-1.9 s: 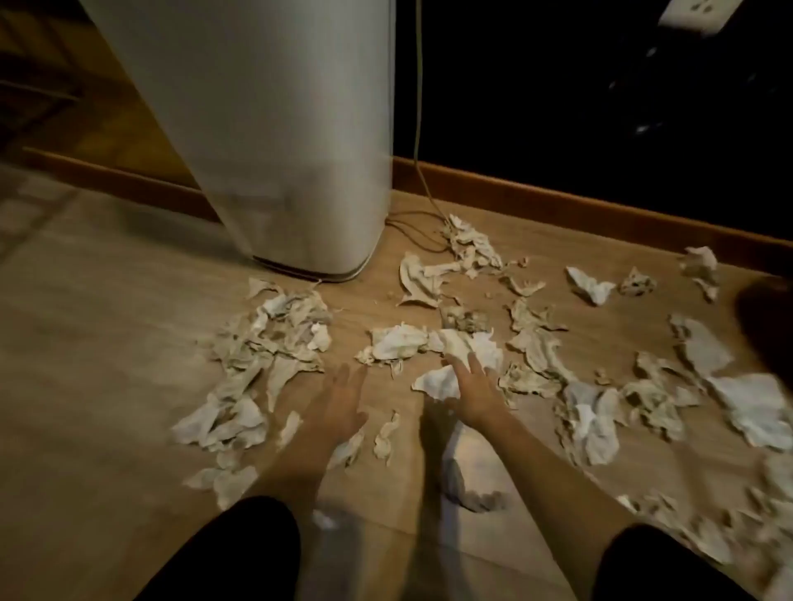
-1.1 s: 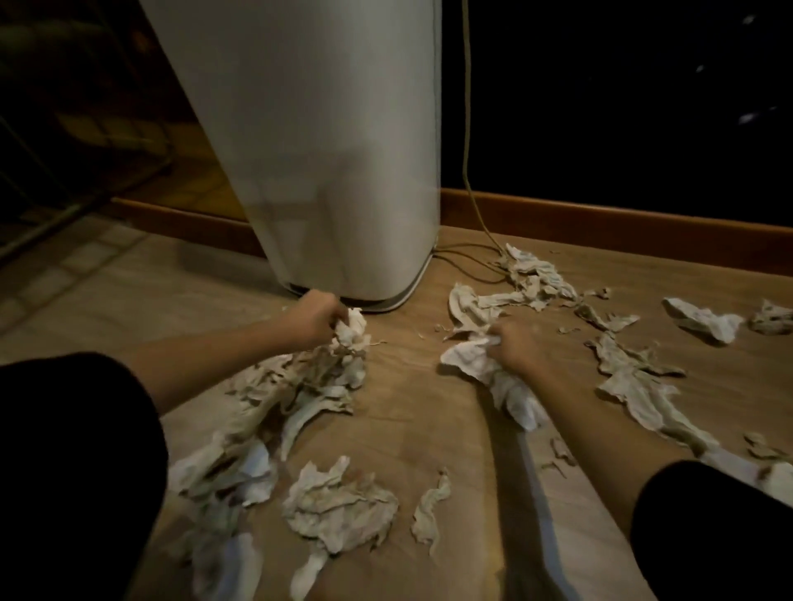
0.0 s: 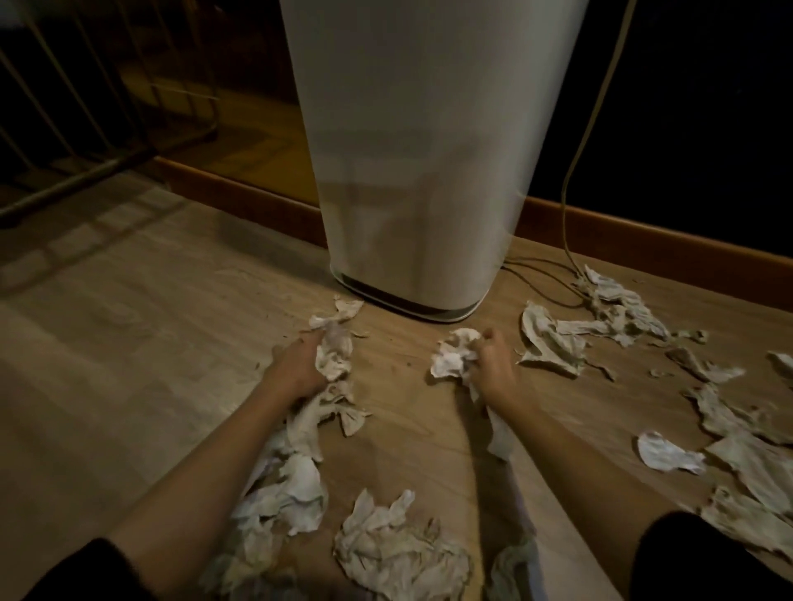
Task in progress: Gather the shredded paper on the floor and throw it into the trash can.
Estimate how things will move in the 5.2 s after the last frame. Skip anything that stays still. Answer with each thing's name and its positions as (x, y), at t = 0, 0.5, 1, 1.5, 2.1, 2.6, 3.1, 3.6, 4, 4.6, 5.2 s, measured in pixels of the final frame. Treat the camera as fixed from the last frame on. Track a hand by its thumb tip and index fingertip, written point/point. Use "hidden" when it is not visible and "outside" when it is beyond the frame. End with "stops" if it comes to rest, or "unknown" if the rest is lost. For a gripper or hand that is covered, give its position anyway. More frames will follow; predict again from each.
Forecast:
bunch of shredded white paper: (335, 366) (337, 405) (324, 515) (329, 376) (306, 418) (322, 473) (244, 406) (285, 402) (276, 412) (528, 347) outside
left hand: (334, 377)/(320, 329) (303, 394)/(299, 395) (291, 595)/(305, 472) (303, 387)/(299, 349) (277, 427)/(276, 408) (309, 515)/(321, 489) (237, 420)/(228, 388) (263, 430)/(272, 395) (236, 430)/(248, 393) (495, 350)/(508, 322) outside
right hand: (471, 359)/(472, 347) (379, 430)/(379, 423) outside/(355, 559) (381, 403)/(370, 359) (393, 449)/(380, 437) (340, 487)/(331, 467) (406, 376)/(397, 360) (404, 371)/(395, 354) (333, 441)/(313, 413) (579, 380)/(559, 380) outside

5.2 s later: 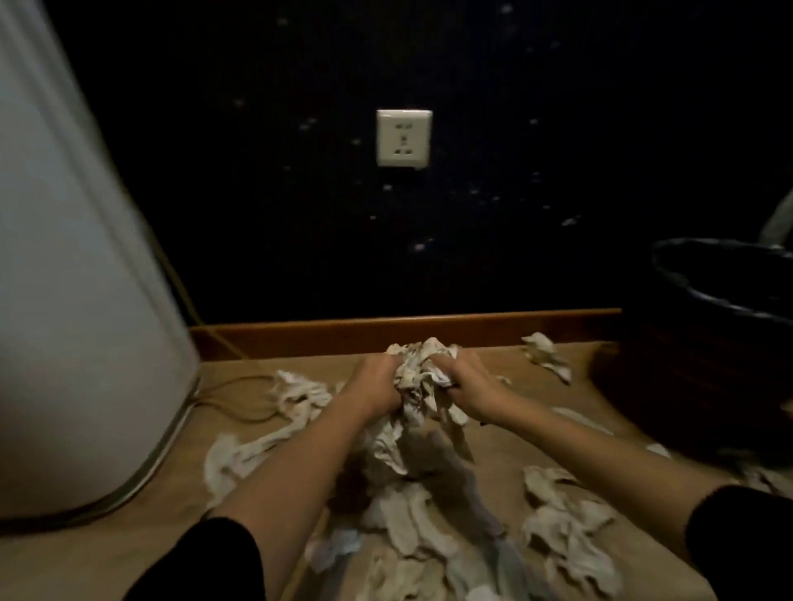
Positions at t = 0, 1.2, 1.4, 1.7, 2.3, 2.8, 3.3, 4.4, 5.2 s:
bunch of shredded white paper: (285, 409) (285, 409) (285, 409) (285, 409) (285, 409) (285, 409) (285, 409) (330, 424) (342, 432)
left hand: (399, 393)/(411, 366) (735, 265)/(742, 251) (645, 256)/(662, 252) (393, 337)/(399, 320) outside outside outside (310, 417)/(315, 379) (276, 412)/(280, 406)
right hand: (439, 384)/(426, 368) (761, 284)/(776, 274) (658, 263)/(655, 256) (420, 336)/(424, 316) outside/(67, 583) outside outside (340, 451)/(334, 448) (392, 450)/(381, 446)

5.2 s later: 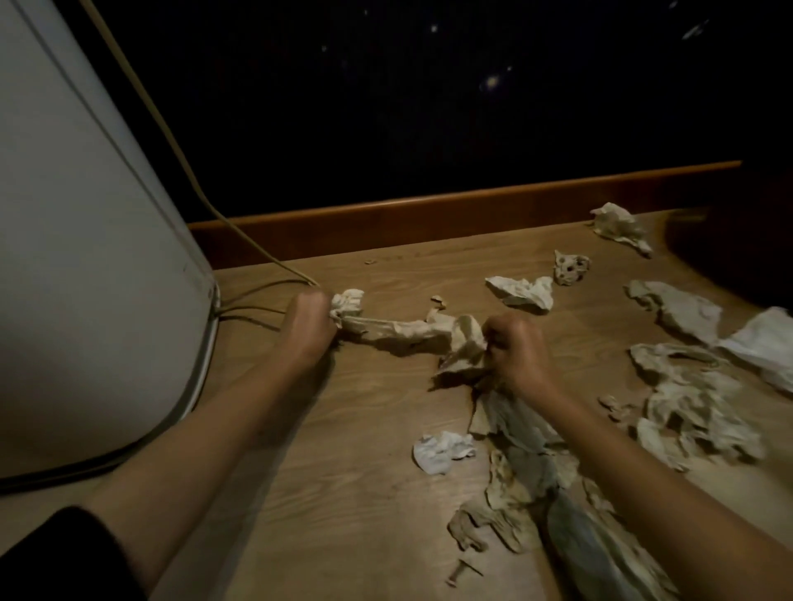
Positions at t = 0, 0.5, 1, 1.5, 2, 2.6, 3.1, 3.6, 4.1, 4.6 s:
bunch of shredded white paper: (415, 331) (425, 358) (403, 347) (415, 421) (390, 347) (360, 337) (360, 265) (470, 268) (581, 360) (659, 448)
left hand: (336, 315)/(338, 308) (331, 318)/(337, 315) (317, 420)/(331, 406) (274, 457)/(285, 449) (350, 320)/(360, 301) (323, 361)/(336, 348) (303, 369)/(317, 351) (400, 325)/(415, 312) (572, 399)/(589, 401) (656, 500)/(670, 491)
right hand: (494, 342)/(481, 340) (471, 409)/(451, 402) (428, 347)/(413, 341) (419, 489)/(407, 425) (417, 343)/(402, 338) (374, 340)/(370, 333) (369, 277)/(366, 270) (487, 269)/(481, 264) (600, 347)/(591, 336) (691, 444)/(676, 422)

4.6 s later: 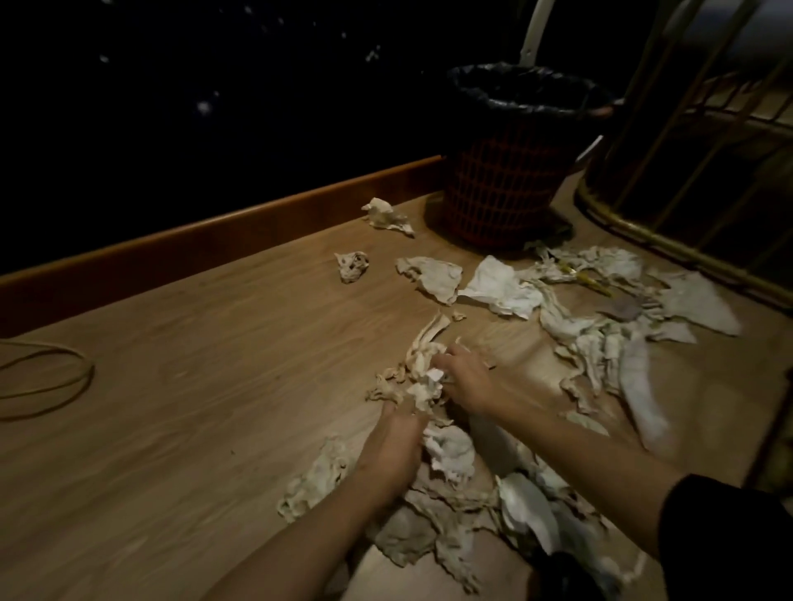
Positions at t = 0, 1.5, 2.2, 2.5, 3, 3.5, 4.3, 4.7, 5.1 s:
bunch of shredded white paper: (545, 316) (545, 316) (535, 498) (548, 537) (517, 439) (563, 433) (550, 343) (524, 306) (514, 285)
left hand: (415, 434)/(426, 422) (519, 80)/(525, 68) (516, 496)/(563, 460) (507, 529)/(526, 522) (435, 533)/(454, 501) (410, 430)/(431, 425) (475, 321)/(481, 307) (521, 315)/(515, 280) (496, 288)/(504, 280)
right hand: (442, 379)/(433, 366) (563, 84)/(556, 73) (560, 499)/(535, 431) (587, 573)/(562, 494) (544, 417)/(536, 410) (597, 432)/(583, 422) (562, 370)/(564, 338) (570, 305)/(555, 294) (537, 291)/(532, 264)

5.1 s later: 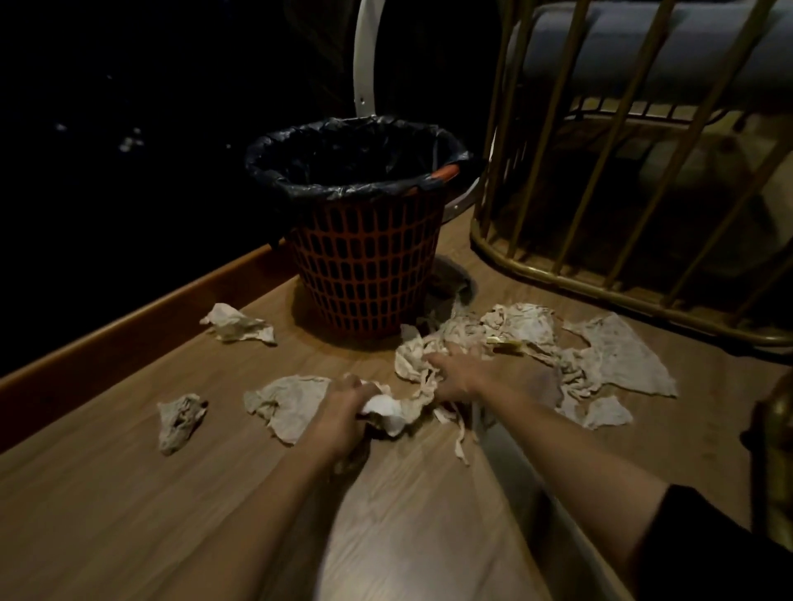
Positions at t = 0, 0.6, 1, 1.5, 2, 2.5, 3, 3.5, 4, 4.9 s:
bunch of shredded white paper: (409, 384) (376, 401) (351, 113) (311, 178) hidden hidden hidden hidden hidden hidden
small bunch of crumpled paper scraps: (237, 325) (237, 325) (237, 325) (237, 325) (237, 325) (237, 325) (237, 325) hidden hidden (230, 356)
left hand: (373, 416)/(385, 396) (311, 400)/(329, 386) (316, 114)/(312, 83) (246, 168)/(260, 159) outside outside unknown
right hand: (432, 395)/(423, 354) (427, 397)/(397, 380) (377, 92)/(352, 71) (333, 126)/(317, 122) (345, 510)/(329, 515) outside outside unknown

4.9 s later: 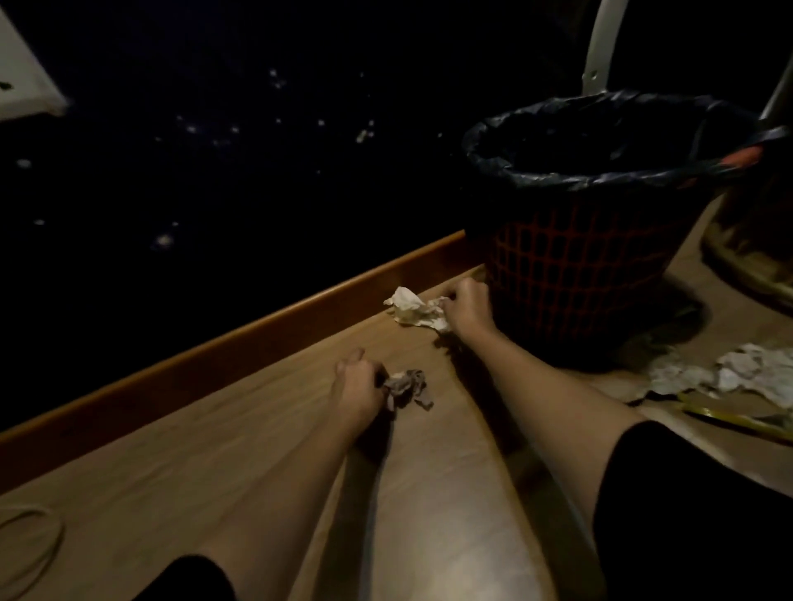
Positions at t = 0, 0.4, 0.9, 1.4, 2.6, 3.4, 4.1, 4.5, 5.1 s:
small bunch of crumpled paper scraps: (413, 341) (394, 364) (401, 279) (598, 140) hidden hidden hidden hidden hidden
bunch of shredded paper with a yellow wrapper: (737, 384) (737, 384) (737, 384) (737, 384) outside (734, 429) (770, 362) (773, 406) (771, 133)
left hand: (383, 387)/(388, 376) (378, 395)/(386, 390) (372, 297)/(377, 291) (594, 132)/(572, 103) (739, 406)/(745, 406) (687, 419)/(689, 422) (713, 331)/(710, 312) (763, 404)/(758, 409) (738, 112)/(746, 112)
right hand: (445, 298)/(443, 301) (413, 327)/(408, 328) (430, 284)/(435, 297) (608, 149)/(607, 137) outside (792, 485)/(764, 467) outside outside outside

